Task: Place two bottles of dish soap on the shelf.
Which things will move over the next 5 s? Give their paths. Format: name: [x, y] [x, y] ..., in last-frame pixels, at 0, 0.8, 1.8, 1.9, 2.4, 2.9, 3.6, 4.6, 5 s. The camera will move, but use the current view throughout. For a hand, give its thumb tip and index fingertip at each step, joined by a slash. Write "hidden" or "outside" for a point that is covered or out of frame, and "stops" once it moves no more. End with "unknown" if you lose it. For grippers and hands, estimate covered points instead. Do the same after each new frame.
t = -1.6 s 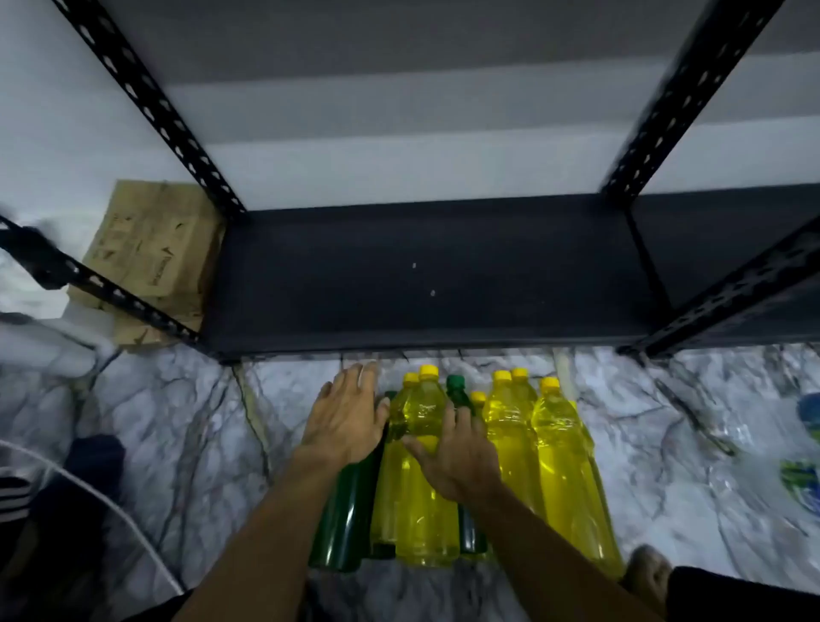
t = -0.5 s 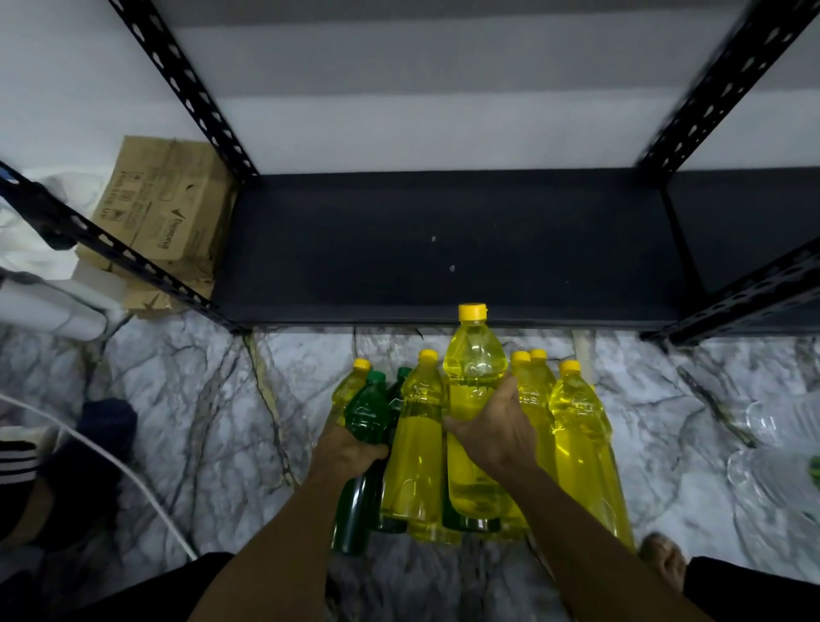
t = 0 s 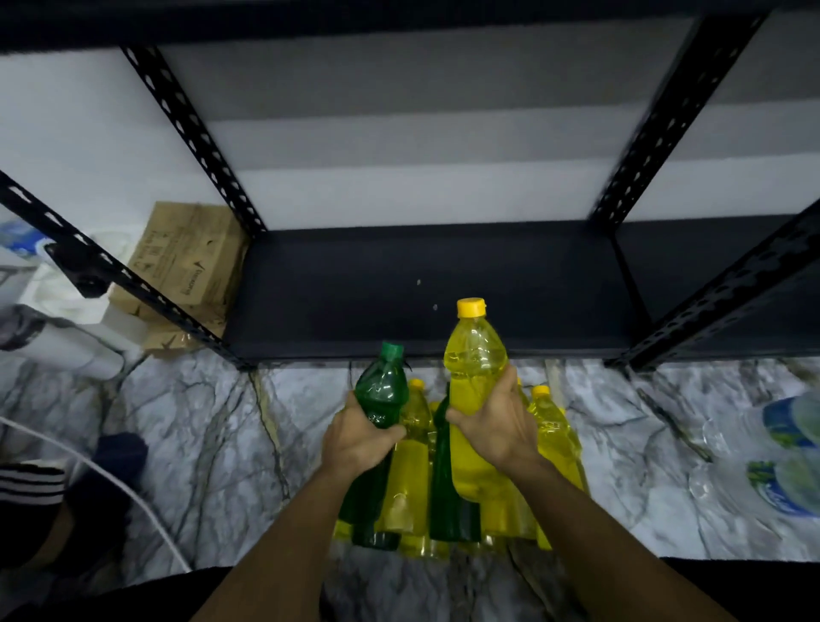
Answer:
yellow dish soap bottle: [478, 400] outside hidden hidden hidden hidden hidden outside outside
left hand: [404, 428]/[366, 400] outside outside outside outside outside outside outside outside
right hand: [444, 409]/[497, 365] [642, 3]/outside unknown

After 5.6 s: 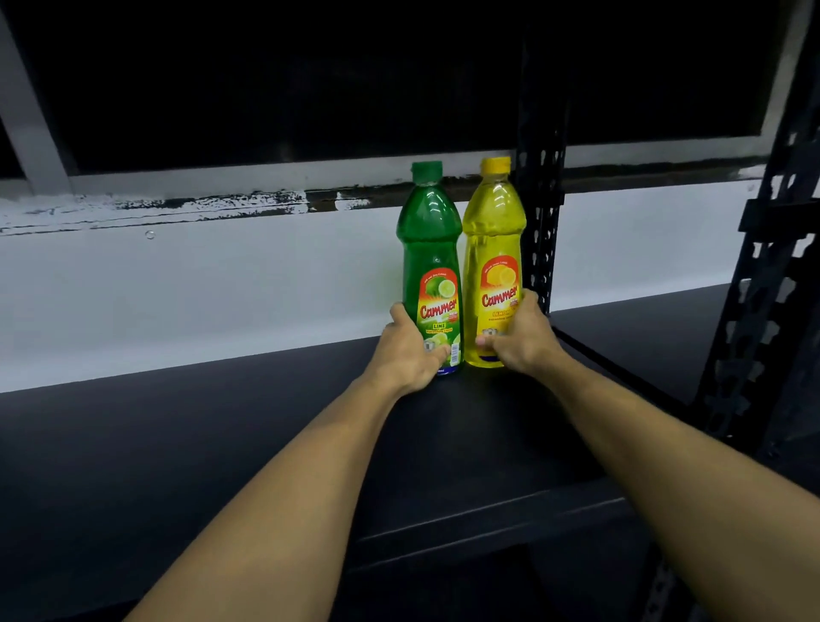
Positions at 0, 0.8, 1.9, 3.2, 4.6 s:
green dish soap bottle: [432, 269] [468, 254] [402, 158] stops
yellow dish soap bottle: [493, 263] [508, 245] stops
left hand: [447, 347]/[413, 313] [470, 315]/[438, 290] [362, 380]/[321, 309] outside outside
right hand: [472, 340]/[507, 300] [491, 308]/[526, 275] [411, 355]/[430, 287] outside outside

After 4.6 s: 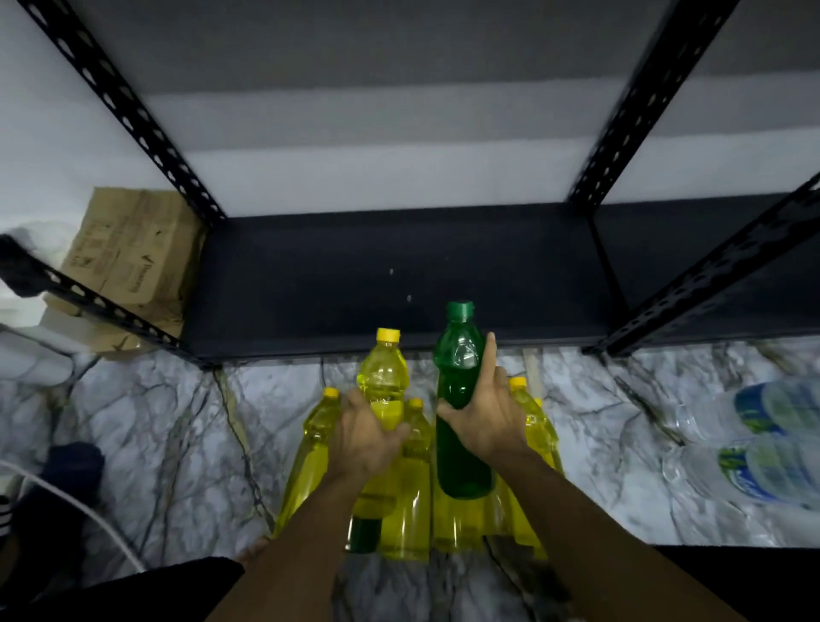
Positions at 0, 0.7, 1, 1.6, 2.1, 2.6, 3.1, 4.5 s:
yellow dish soap bottle: [381, 421] outside hidden hidden hidden hidden hidden hidden
left hand: [408, 420]/[360, 393] [511, 25]/outside unknown

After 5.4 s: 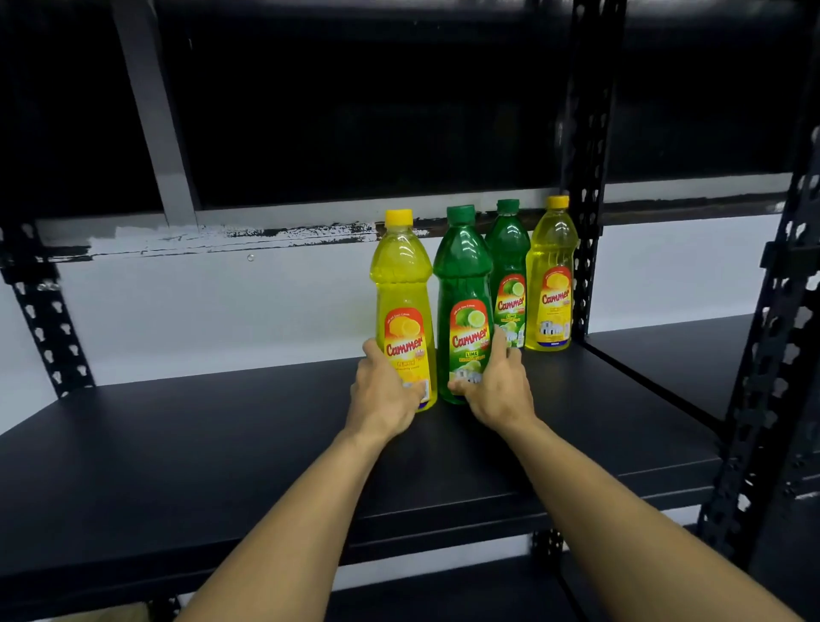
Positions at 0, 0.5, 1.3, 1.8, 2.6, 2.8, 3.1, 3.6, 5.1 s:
yellow dish soap bottle: [404, 312] [409, 293] [408, 284] stops
green dish soap bottle: [464, 305] [462, 288] [459, 280] stops
left hand: [424, 381]/[385, 348] [430, 356]/[393, 328] [424, 343]/[393, 317] [422, 346]/[392, 317] [399, 392]/[365, 338] [402, 420]/[361, 352] [379, 564]/[334, 466] outside outside
right hand: [454, 380]/[500, 325] [453, 352]/[495, 307] [445, 339]/[490, 300] [443, 340]/[488, 303] [453, 379]/[478, 327] [435, 404]/[463, 343] [426, 521]/[446, 437] outside outside

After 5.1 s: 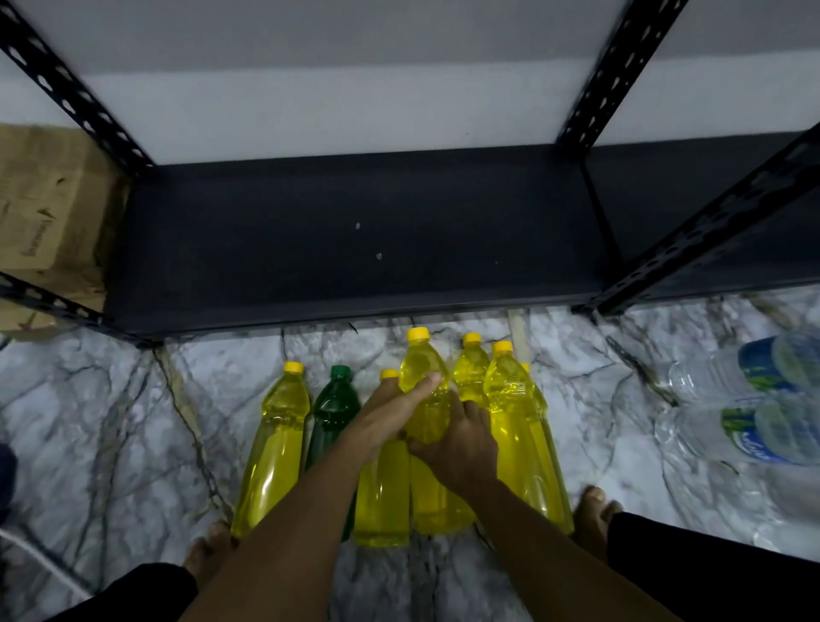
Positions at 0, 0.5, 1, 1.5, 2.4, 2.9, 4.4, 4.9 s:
yellow dish soap bottle: [429, 426] [417, 432] [388, 431] [420, 227] hidden hidden hidden hidden
yellow dish soap bottle: [516, 430] [514, 434] [503, 425] [526, 268] hidden hidden hidden hidden
left hand: [440, 370]/[423, 380] [436, 391]/[431, 393] [402, 387]/[399, 396] [428, 223]/[374, 190] unknown
right hand: [407, 439]/[454, 383] [486, 402]/[524, 376] [475, 419]/[526, 393] [487, 260]/[577, 222] unknown

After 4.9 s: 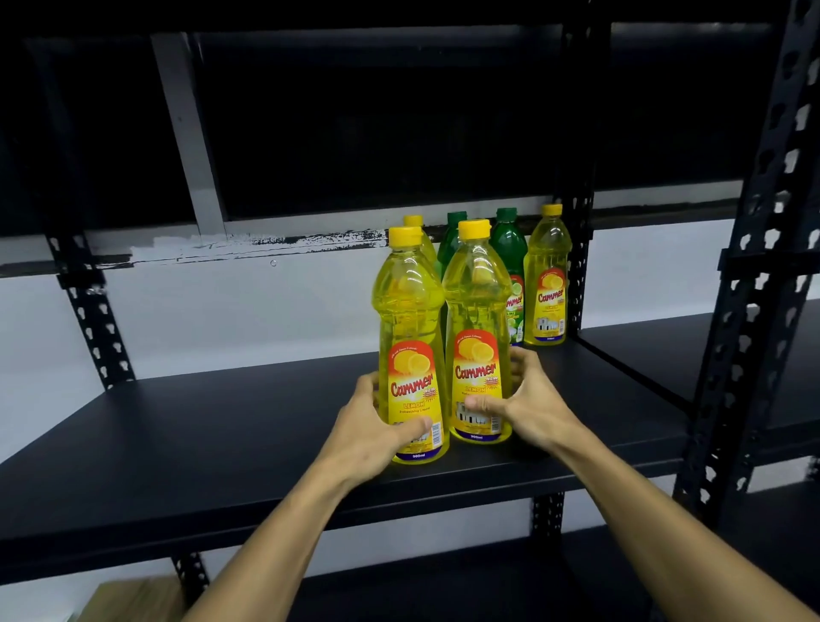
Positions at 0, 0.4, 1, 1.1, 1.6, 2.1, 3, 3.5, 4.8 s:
yellow dish soap bottle: [411, 345] [413, 344] [413, 343] [413, 342] [454, 318] [503, 299] [528, 288] [527, 288] [512, 353]
yellow dish soap bottle: [478, 332] [482, 333] [483, 334] [483, 334] [514, 314] [556, 296] [575, 284] [574, 284] [562, 355]
left hand: [431, 420]/[394, 373] [432, 419]/[393, 373] [449, 426]/[374, 367] [447, 430]/[379, 374] [469, 396]/[430, 357] [515, 369]/[476, 333] [538, 350]/[500, 322] [539, 351]/[501, 323] [393, 615]/[373, 561]
right hand: [462, 399]/[500, 346] [478, 399]/[488, 356] [469, 412]/[520, 345] [457, 426]/[519, 350] [491, 393]/[524, 359] [535, 367]/[566, 338] [557, 348]/[583, 323] [555, 348]/[583, 319] [462, 592]/[460, 565]

